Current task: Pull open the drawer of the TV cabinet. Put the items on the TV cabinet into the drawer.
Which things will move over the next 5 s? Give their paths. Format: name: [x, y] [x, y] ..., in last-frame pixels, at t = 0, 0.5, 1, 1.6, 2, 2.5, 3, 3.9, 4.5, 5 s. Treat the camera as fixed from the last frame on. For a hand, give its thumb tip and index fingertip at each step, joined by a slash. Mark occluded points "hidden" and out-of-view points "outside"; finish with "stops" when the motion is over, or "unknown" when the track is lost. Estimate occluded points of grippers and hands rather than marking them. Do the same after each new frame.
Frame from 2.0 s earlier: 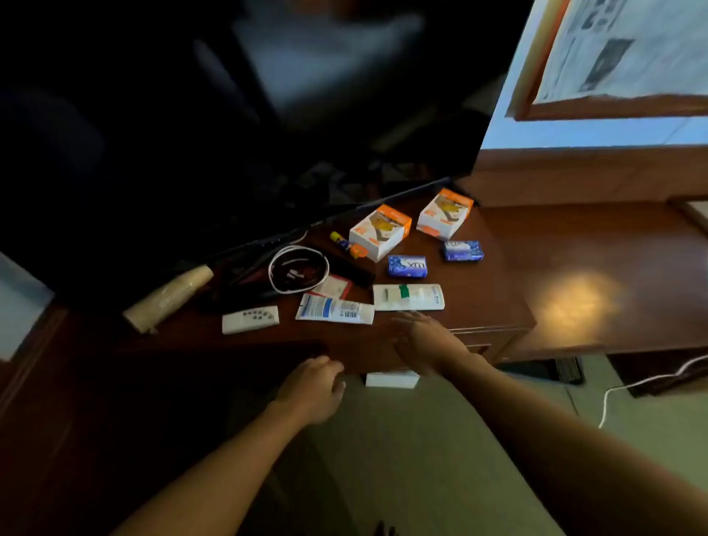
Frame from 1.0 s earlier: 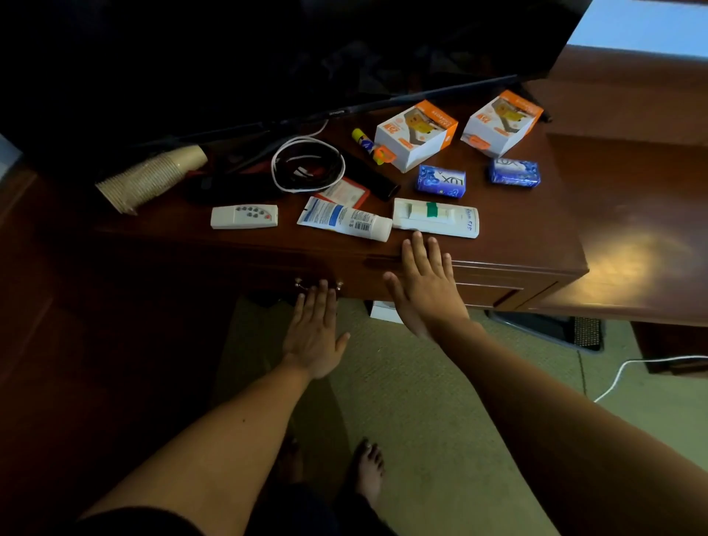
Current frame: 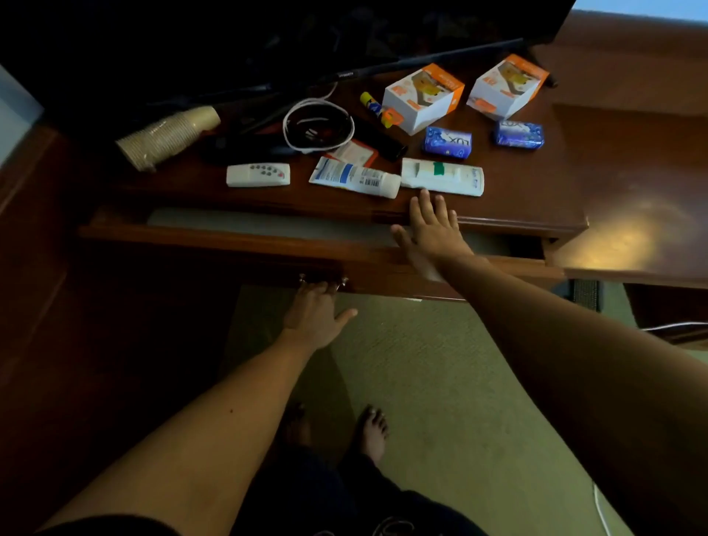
wooden drawer with white lining: [323, 245] [315, 279] [311, 305] [307, 322] [311, 325] [349, 310] stops
orange and white charger box: [423, 97] [423, 97] [423, 97] [423, 97] [423, 97] [423, 97] [423, 97] [417, 87] [448, 85] [449, 89]
orange and white charger box: [508, 86] [508, 86] [508, 86] [508, 86] [508, 86] [508, 86] [508, 86] [507, 79] [526, 86] [524, 84]
left hand: [356, 308]/[332, 287] [357, 380]/[326, 345] [355, 434]/[324, 384] [354, 474]/[321, 417] [354, 485]/[321, 428] [361, 471]/[345, 426] [394, 242]/[376, 206] [463, 97]/[457, 63] [461, 106]/[486, 92] [485, 100]/[435, 68]
right hand: [395, 225]/[416, 196] [395, 225]/[416, 198] [392, 227]/[417, 200] [392, 230]/[417, 202] [392, 232]/[417, 204] [387, 242]/[410, 225] [447, 202]/[458, 189] [510, 107]/[508, 57] [517, 96]/[532, 69] [508, 98]/[524, 64]

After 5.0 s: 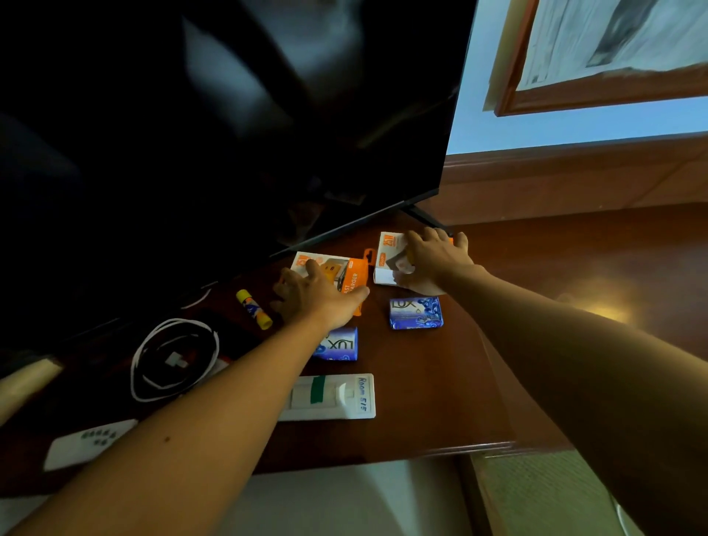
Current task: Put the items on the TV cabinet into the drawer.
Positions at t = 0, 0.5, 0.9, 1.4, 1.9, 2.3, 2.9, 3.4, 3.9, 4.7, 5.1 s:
orange and white charger box: [326, 279] [354, 268] [351, 438] outside outside outside outside stops
orange and white charger box: [407, 259] [418, 259] [431, 437] outside outside outside outside outside outside stops
blue Lux soap bar: [336, 345] [336, 345] [336, 345] [336, 345] [336, 345] [336, 345] [336, 345] [336, 345] [336, 345] [336, 340] [352, 363]
blue Lux soap bar: [416, 313] [416, 313] [416, 313] [416, 313] [416, 313] [416, 313] [416, 313] [416, 313] [416, 313] [403, 313] [413, 350]
left hand: [365, 288]/[308, 259] [373, 319]/[338, 239] outside/[336, 396] outside outside outside outside outside outside/[349, 504] [332, 354]/[345, 313] [351, 376]/[356, 330]
right hand: [393, 276]/[405, 234] [392, 268]/[442, 234] [391, 447]/[472, 406] outside outside outside outside outside outside/[408, 524] [414, 340]/[399, 293] [416, 376]/[411, 330]

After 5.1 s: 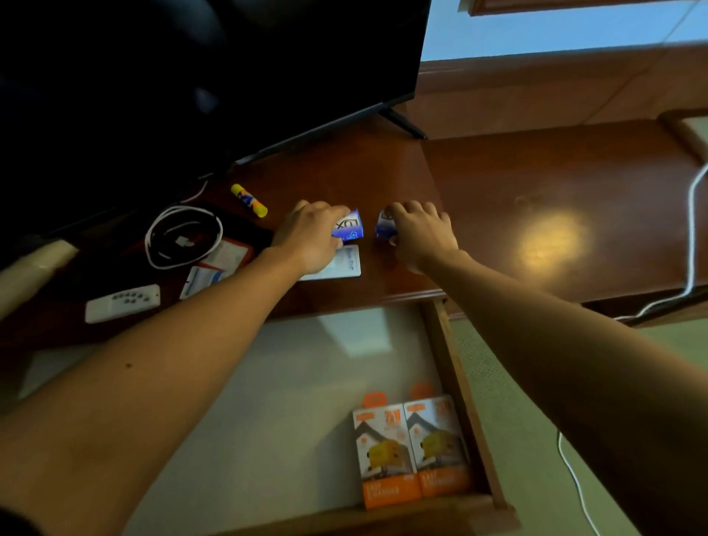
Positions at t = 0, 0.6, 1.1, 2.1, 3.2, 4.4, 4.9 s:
blue Lux soap bar: [342, 227] [371, 353] [360, 363] [378, 374] stops
blue Lux soap bar: [391, 224] [420, 339] [401, 364] [406, 372] hidden [420, 368] [420, 368]
white and blue tube: [202, 281] [202, 281] [202, 281] [202, 281] [202, 281] [249, 365] [259, 448]
white remote with green tape: [330, 265] [330, 265] [330, 265] [330, 265] [330, 265] [309, 344] [309, 445]
left hand: [341, 238]/[344, 203] [370, 368]/[375, 329] [361, 377]/[364, 342] [370, 375]/[367, 352] [287, 320]/[292, 295] [256, 383]/[244, 349] [279, 436]/[253, 417]
right hand: [393, 242]/[389, 206] [420, 364]/[413, 326] [410, 380]/[395, 344] [403, 376]/[401, 356] [336, 313]/[327, 294] [299, 377]/[321, 333] [294, 457]/[313, 406]

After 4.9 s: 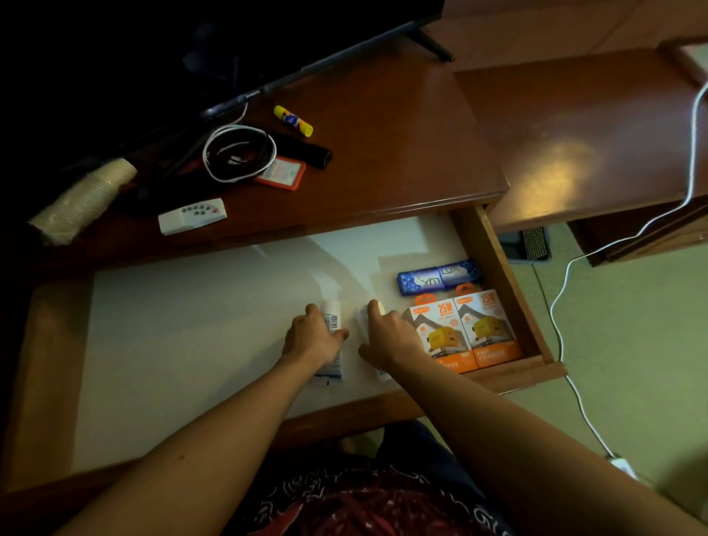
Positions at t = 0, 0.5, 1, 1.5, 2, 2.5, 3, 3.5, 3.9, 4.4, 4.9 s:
white and blue tube: [331, 340] [333, 353] [369, 356] [371, 351] [360, 360] stops
white remote with green tape: [373, 337] [383, 359] [401, 355] [401, 355] [392, 342] stops
small white remote with gray buttons: [193, 217] [193, 217] [193, 217] [193, 217] [193, 217] [206, 211] [213, 205] [254, 216] [304, 267] [307, 305] [301, 346]
slim black remote: [301, 150] [301, 150] [301, 150] [301, 150] [301, 150] [301, 150] [287, 144] [311, 153] [347, 193] [352, 250] [338, 333]
left hand: [346, 330]/[319, 318] [335, 337]/[322, 298] [368, 344]/[352, 308] [374, 344]/[359, 303] [308, 292]/[297, 268] [207, 225]/[206, 190] [213, 221]/[213, 189] [259, 226]/[249, 204] [313, 275]/[302, 248] [314, 301]/[298, 288] [317, 348]/[291, 338]
right hand: [363, 346]/[373, 305] [366, 334]/[368, 310] [386, 335]/[389, 316] [387, 337]/[388, 318] [338, 273]/[333, 259] [302, 172]/[293, 140] [298, 166]/[294, 125] [334, 165]/[333, 151] [358, 219]/[363, 200] [356, 273]/[366, 251] [343, 357]/[351, 340]

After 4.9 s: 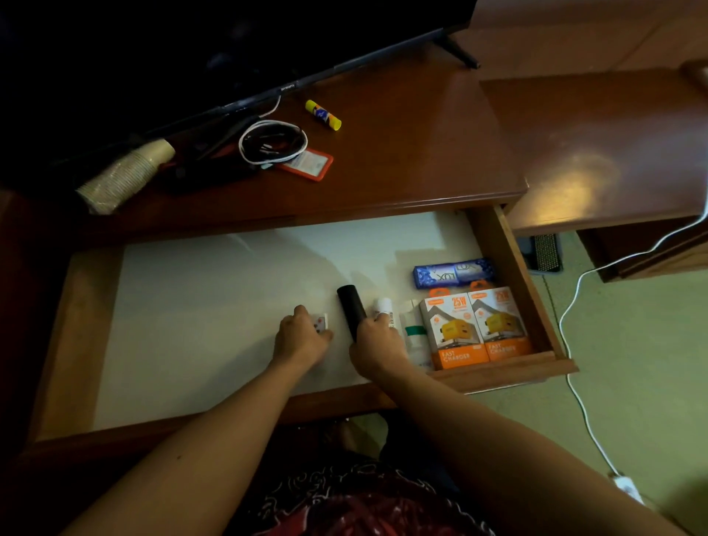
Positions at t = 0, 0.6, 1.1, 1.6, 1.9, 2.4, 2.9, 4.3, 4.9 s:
small white remote with gray buttons: [319, 326] [324, 345] [336, 352] [335, 359] stops
slim black remote: [355, 317] [355, 346] [359, 345] [357, 346] [356, 346] [354, 343] [353, 337] stops
rounded black remote: [212, 172] [212, 172] [212, 172] [212, 172] [212, 172] [212, 172] [212, 172] [220, 194] [282, 342]
yellow glue stick: [323, 115] [323, 115] [323, 115] [323, 115] [323, 115] [323, 115] [323, 115] [332, 160] [356, 275]
left hand: [333, 330]/[309, 320] [325, 340]/[313, 314] [337, 353]/[329, 319] [338, 359]/[330, 330] [338, 358]/[331, 331] [335, 348]/[325, 320] [267, 221]/[268, 205] [234, 203]/[210, 201] [300, 322]/[270, 316]
right hand: [358, 340]/[366, 326] [338, 314]/[342, 285] [345, 324]/[348, 291] [342, 326]/[337, 290] [346, 326]/[338, 290] [343, 319]/[341, 285] [321, 212]/[321, 208] [321, 172]/[337, 159] [356, 291]/[362, 264]

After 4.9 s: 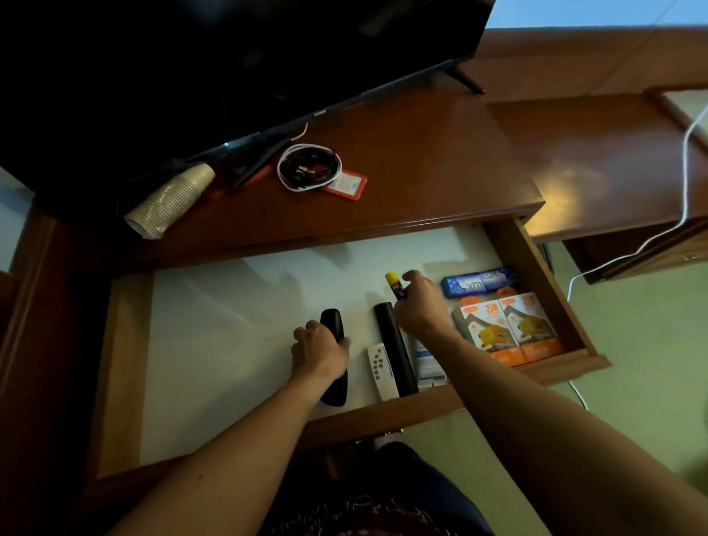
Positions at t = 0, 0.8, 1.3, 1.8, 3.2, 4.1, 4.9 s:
rounded black remote: [333, 357] [348, 362] [348, 363] [351, 362] stops
yellow glue stick: [397, 287] [425, 298] [422, 303] [423, 303] hidden hidden [412, 287]
left hand: [349, 337]/[315, 332] [366, 341]/[326, 338] [361, 346]/[331, 337] [363, 349]/[335, 335] [337, 302]/[318, 295] [194, 221]/[167, 190] [247, 172]/[243, 164]
right hand: [403, 303]/[404, 277] [438, 299]/[426, 293] [432, 308]/[425, 301] [432, 309]/[424, 301] [386, 273]/[366, 263] [304, 215]/[297, 211] [309, 163]/[325, 149]

